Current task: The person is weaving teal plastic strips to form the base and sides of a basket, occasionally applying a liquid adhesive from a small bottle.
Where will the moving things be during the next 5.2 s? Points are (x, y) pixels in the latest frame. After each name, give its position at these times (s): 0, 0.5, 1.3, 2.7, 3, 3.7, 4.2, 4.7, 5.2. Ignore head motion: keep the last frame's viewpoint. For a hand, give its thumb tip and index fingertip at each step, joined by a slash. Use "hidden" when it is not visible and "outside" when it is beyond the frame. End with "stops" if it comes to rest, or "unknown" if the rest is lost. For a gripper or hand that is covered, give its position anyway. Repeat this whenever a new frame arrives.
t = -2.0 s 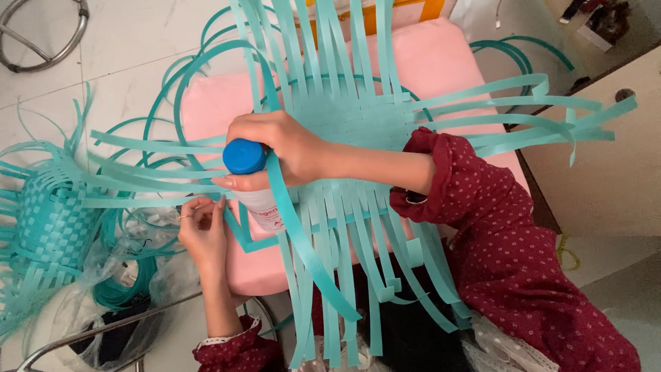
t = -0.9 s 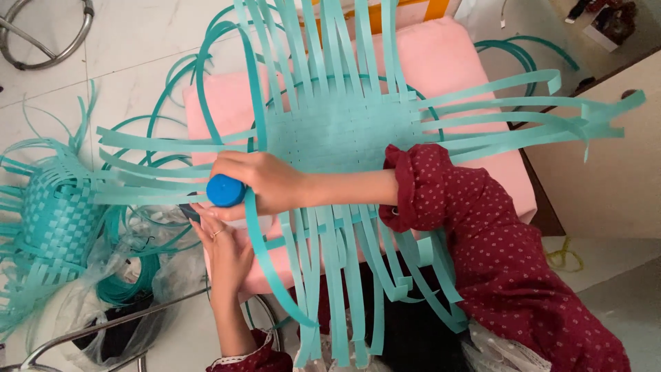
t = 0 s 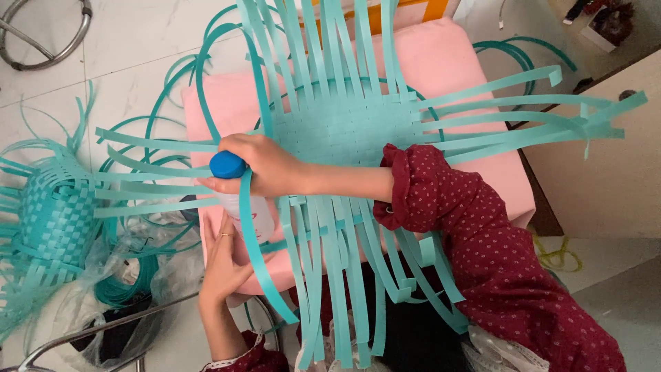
white bottle with blue cap: (244, 200) (245, 225) (244, 236) (241, 236) (238, 237) (244, 240) stops
long dark teal plastic strip: (259, 88) (256, 97) (329, 49) (263, 110) (265, 105) (273, 33) (283, 76) (315, 20) (320, 17)
left hand: (275, 256)/(240, 203) (281, 260)/(250, 212) (280, 265)/(231, 208) (238, 255)/(241, 232) (210, 232)/(203, 204) (240, 54)/(241, 52) (273, 88)/(278, 88) (252, 84)/(240, 79) (263, 74)/(235, 48)
right hand: (206, 184)/(223, 163) (218, 234)/(207, 198) (299, 67)/(274, 67) (234, 255)/(214, 217) (244, 260)/(204, 200) outside (277, 82)/(271, 48) (326, 26)/(334, 29) (334, 20)/(332, 19)

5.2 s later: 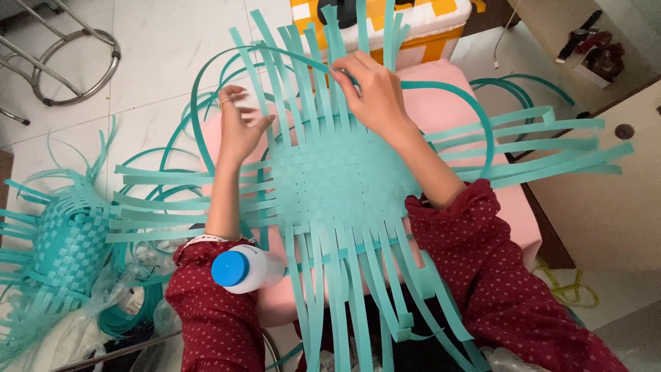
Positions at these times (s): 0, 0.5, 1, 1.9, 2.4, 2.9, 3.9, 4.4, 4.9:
long dark teal plastic strip: (323, 68) (321, 78) (327, 69) (317, 101) (302, 126) (302, 123) (343, 50) (338, 58) (338, 58)
left hand: (272, 115)/(248, 93) (285, 130)/(282, 125) (285, 134)/(282, 124) (286, 132)/(275, 130) (293, 136)/(274, 131) (289, 134)/(275, 125) (280, 128)/(279, 93) (274, 117)/(252, 77) (280, 102)/(267, 111)
right hand: (336, 71)/(335, 69) (331, 79)/(332, 79) (336, 71)/(337, 77) (325, 100)/(327, 107) (307, 125)/(304, 136) (310, 121)/(310, 131) (357, 60)/(350, 60) (347, 67)/(344, 63) (344, 65)/(345, 66)

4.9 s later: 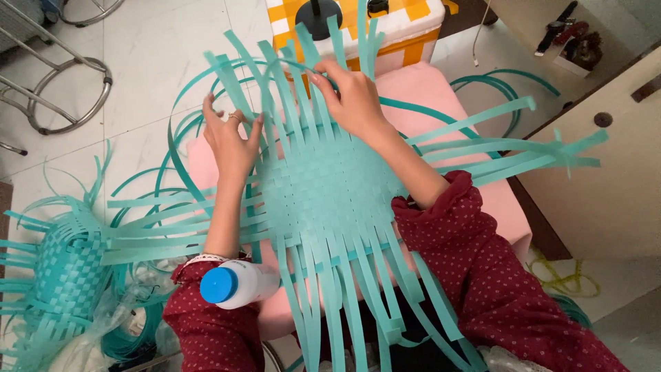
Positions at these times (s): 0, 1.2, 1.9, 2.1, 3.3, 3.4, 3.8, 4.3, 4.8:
long dark teal plastic strip: (308, 70) (303, 89) (301, 90) (301, 87) (300, 87) (299, 86) (298, 86) (295, 82) (311, 64)
left hand: (259, 116)/(247, 126) (274, 124)/(269, 122) (274, 125)/(268, 108) (270, 123)/(272, 110) (264, 117)/(269, 108) (264, 118)/(270, 107) (267, 119)/(270, 106) (276, 127)/(265, 121) (289, 143)/(283, 144)
right hand: (315, 77)/(316, 77) (312, 93)/(312, 103) (309, 94)/(310, 109) (310, 91)/(310, 105) (306, 91)/(308, 106) (307, 91)/(308, 105) (306, 91)/(308, 106) (302, 86)/(304, 94) (318, 72)/(320, 78)

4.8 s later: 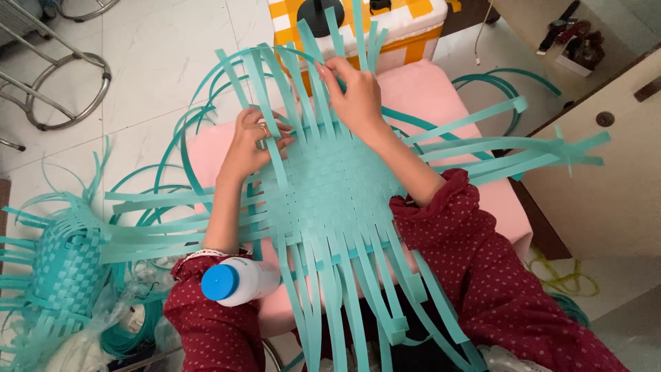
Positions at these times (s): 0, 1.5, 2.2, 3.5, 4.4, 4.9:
long dark teal plastic strip: (314, 61) (323, 57) (337, 44) (311, 63) (287, 54) (276, 81)
left hand: (291, 140)/(285, 142) (291, 128)/(283, 122) (299, 149)/(293, 149) (252, 109)/(230, 93) (256, 125)/(242, 112) (259, 128)/(244, 120)
right hand: (321, 69)/(322, 75) (331, 64)/(332, 68) (338, 57)/(343, 69) (318, 70)/(317, 78) (291, 60)/(308, 71) (278, 73)/(298, 85)

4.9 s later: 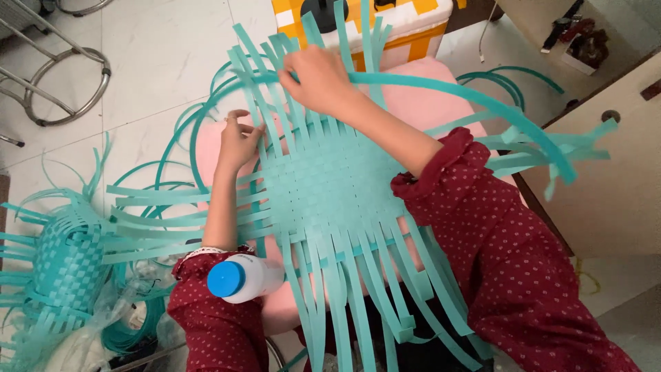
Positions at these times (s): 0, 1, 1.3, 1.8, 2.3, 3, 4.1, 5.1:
long dark teal plastic strip: (281, 76) (316, 134) (317, 134) (318, 137) (321, 92) (323, 107) (329, 92) (259, 75)
left hand: (262, 125)/(247, 116) (283, 131)/(287, 120) (279, 131)/(281, 120) (256, 131)/(249, 124) (244, 149)/(247, 148) (228, 165)/(220, 152) (242, 232)/(241, 243) (238, 212)/(229, 188)
right hand: (283, 68)/(304, 81) (336, 119)/(360, 121) (350, 120)/(378, 120) (377, 126)/(398, 127) (387, 96)/(409, 105) (358, 113)/(342, 108) (394, 58)/(365, 55) (292, 142)/(271, 133)

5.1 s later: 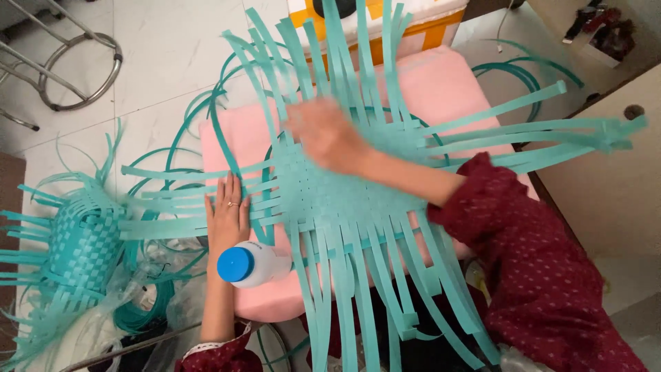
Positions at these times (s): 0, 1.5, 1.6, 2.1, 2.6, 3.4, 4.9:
white bottle with blue cap: (254, 263) (254, 263) (254, 263) (254, 263) (254, 263) (254, 263) (275, 241)
long dark teal plastic strip: (271, 60) (320, 54) (320, 48) (327, 70) stops
left hand: (248, 200)/(239, 176) (254, 204)/(235, 179) (258, 206)/(235, 179) (263, 210)/(237, 179) (249, 205)/(246, 179) (268, 212)/(244, 179) (274, 228)/(243, 175)
right hand: (303, 130)/(282, 120) (251, 186)/(259, 176) (254, 187)/(261, 177) (264, 241)/(232, 226) (292, 272)/(249, 239) (263, 219)/(238, 187) (289, 270)/(258, 228)

